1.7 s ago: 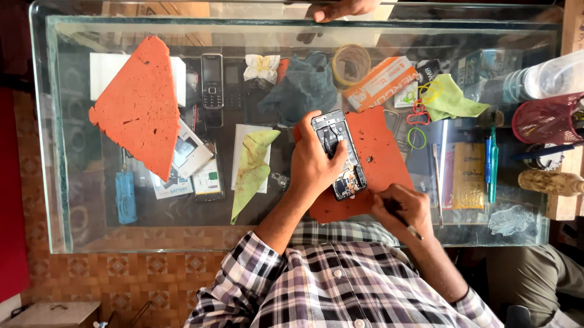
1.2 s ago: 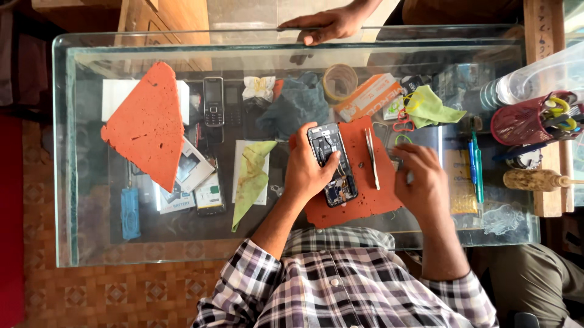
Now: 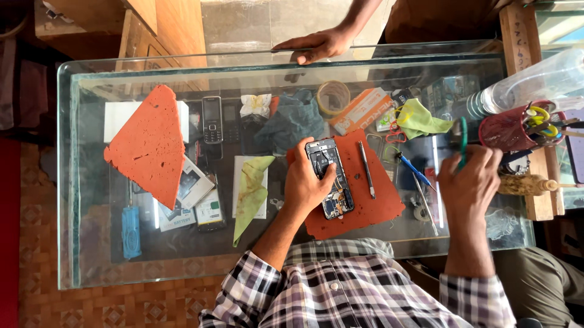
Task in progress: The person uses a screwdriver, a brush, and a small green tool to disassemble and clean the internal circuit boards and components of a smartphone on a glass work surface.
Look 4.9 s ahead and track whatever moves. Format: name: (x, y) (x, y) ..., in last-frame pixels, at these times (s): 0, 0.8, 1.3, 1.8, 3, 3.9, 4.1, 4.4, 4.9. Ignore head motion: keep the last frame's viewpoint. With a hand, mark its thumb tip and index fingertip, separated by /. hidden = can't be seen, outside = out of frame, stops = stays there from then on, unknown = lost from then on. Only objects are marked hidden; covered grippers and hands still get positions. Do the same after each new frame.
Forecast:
green toothbrush: (462, 144) (353, 169) (415, 183) (436, 162) stops
black smartphone: hidden hidden hidden outside outside (398, 287) (390, 277) hidden hidden
right hand: (452, 153)/(465, 149) (363, 195)/(353, 166) (404, 209)/(403, 178) (582, 148)/outside (571, 151)/outside (417, 297)/(424, 290) (407, 298)/(416, 292) (398, 286)/(408, 280) (381, 281)/(388, 273)

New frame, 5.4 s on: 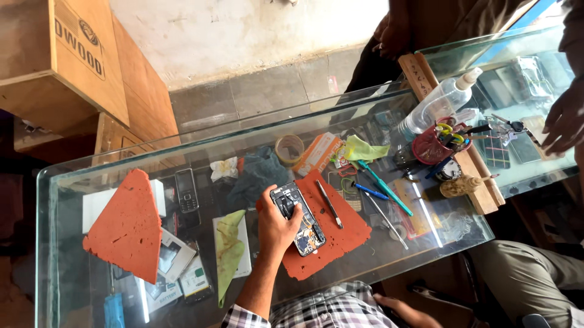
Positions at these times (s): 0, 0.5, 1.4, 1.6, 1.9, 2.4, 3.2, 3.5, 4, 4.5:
dark metal tweezers: (329, 204) (329, 204) (310, 188) (305, 195) (304, 194) (314, 189) (343, 247) (342, 245) (337, 239) (334, 234)
left hand: (299, 202)/(276, 184) (301, 204)/(278, 184) (297, 201)/(282, 183) (297, 201)/(284, 184) stops
right hand: (380, 304)/(395, 290) (367, 296)/(382, 283) (314, 197)/(314, 187) (304, 204)/(294, 190) (300, 202)/(294, 189) (312, 196)/(307, 185) (344, 256)/(333, 237) (340, 256)/(331, 237) (335, 247)/(330, 232) (331, 241)/(325, 226)

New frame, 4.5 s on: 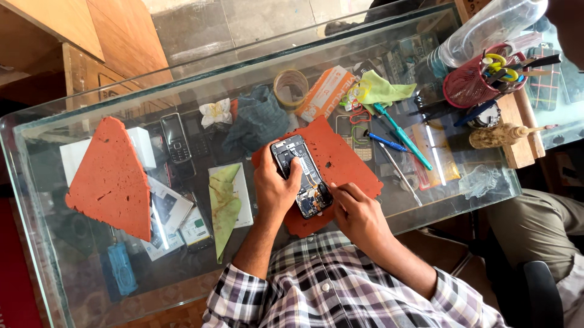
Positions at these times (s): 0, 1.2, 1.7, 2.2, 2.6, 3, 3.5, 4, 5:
dark metal tweezers: (339, 193) (336, 192) (336, 191) (333, 188) (332, 186) (330, 184) (343, 201) (344, 208) (369, 191)
left hand: (296, 158)/(285, 141) (306, 164)/(280, 142) (305, 163)/(280, 142) (305, 162)/(279, 141) (304, 162)/(278, 140) (304, 163)/(278, 141) (303, 163)/(277, 141) (304, 162)/(278, 141) (311, 201)/(274, 174)
right hand: (336, 202)/(330, 186) (336, 202)/(330, 187) (333, 200)/(328, 186) (333, 199)/(327, 183) (331, 198)/(325, 179) (330, 195)/(323, 179) (341, 214)/(334, 199) (347, 219)/(339, 205) (354, 181)/(355, 174)

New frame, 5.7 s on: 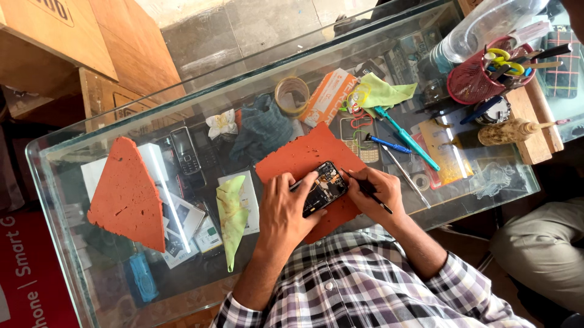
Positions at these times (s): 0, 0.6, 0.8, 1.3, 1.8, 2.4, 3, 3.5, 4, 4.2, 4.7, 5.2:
opened smartphone: (317, 190) (320, 191) (321, 192) (321, 194) (322, 195) (324, 194) (325, 191) (332, 191) (332, 193) (332, 196) (331, 204) (316, 200)
green toothbrush: (408, 138) (408, 138) (408, 138) (408, 138) (408, 138) (408, 138) (373, 144) (359, 177) (370, 189) (365, 192) (382, 191) (347, 174)
dark metal tweezers: (367, 190) (366, 198) (367, 198) (364, 200) (363, 198) (433, 126) (442, 128) stops
left hand: (323, 213)/(313, 170) (327, 215)/(315, 171) (327, 217)/(315, 170) (331, 218)/(314, 171) (331, 218)/(315, 171) (337, 217)/(315, 170) (336, 212)/(316, 169) (342, 213)/(320, 171) (350, 212)/(321, 172) (349, 211)/(320, 172) (339, 197)/(321, 173) (305, 178)/(296, 174)
right hand: (350, 178)/(351, 175) (348, 190)/(348, 182) (349, 190)/(350, 183) (346, 191)/(347, 185) (347, 189)/(345, 182) (427, 159)/(420, 123) (381, 160)/(374, 139) (382, 198)/(356, 172) (391, 215)/(371, 181) (382, 216)/(369, 184) (394, 214)/(381, 184) (355, 199)/(345, 165)

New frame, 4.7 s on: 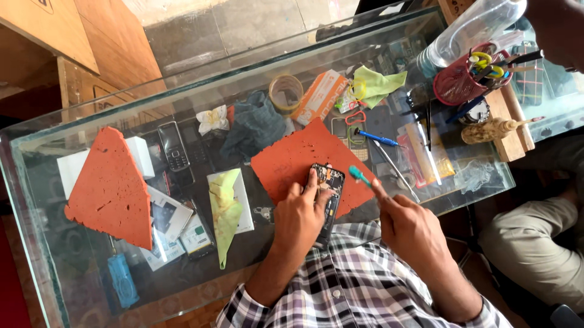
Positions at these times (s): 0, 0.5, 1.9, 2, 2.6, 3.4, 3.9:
opened smartphone: (324, 200) (311, 195) (269, 218) (270, 219) (296, 194) (298, 188) (297, 188)
green toothbrush: (374, 188) (342, 169) (304, 148) (305, 146) (363, 102) (321, 178) (321, 183)
left hand: (332, 194)/(315, 170) (300, 174)/(291, 170) (249, 190)/(256, 181) (251, 190)/(257, 179) (283, 168)/(280, 165) (291, 166)/(276, 152) (290, 166)/(275, 150)
right hand: (385, 210)/(373, 181) (349, 195)/(341, 161) (316, 158)/(324, 152) (314, 158)/(322, 152) (368, 115)/(376, 112) (335, 200)/(319, 169) (338, 206)/(320, 175)

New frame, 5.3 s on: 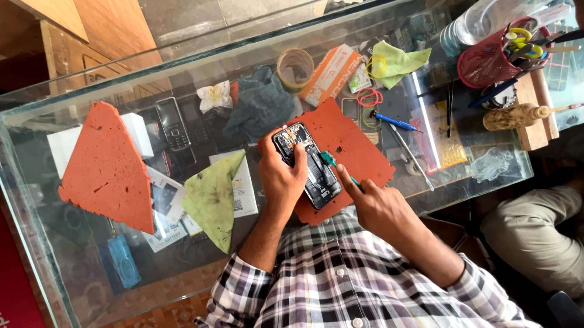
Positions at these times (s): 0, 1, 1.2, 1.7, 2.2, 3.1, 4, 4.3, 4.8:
green toothbrush: (347, 176) (409, 119) stops
dark metal tweezers: (450, 109) (459, 102) (457, 106) (370, 153) (369, 162) (366, 209) (357, 192) (356, 196) (363, 199)
left hand: (300, 144)/(283, 129) (309, 146)/(295, 126) (310, 147)/(293, 124) stops
right hand: (371, 208)/(347, 170) (449, 120)/(460, 117) (454, 117)/(461, 118) (374, 153)/(380, 152) (354, 155)/(356, 150) (344, 195)/(347, 193) (339, 183)/(344, 183) (337, 185)/(344, 184) (342, 187)/(345, 185)

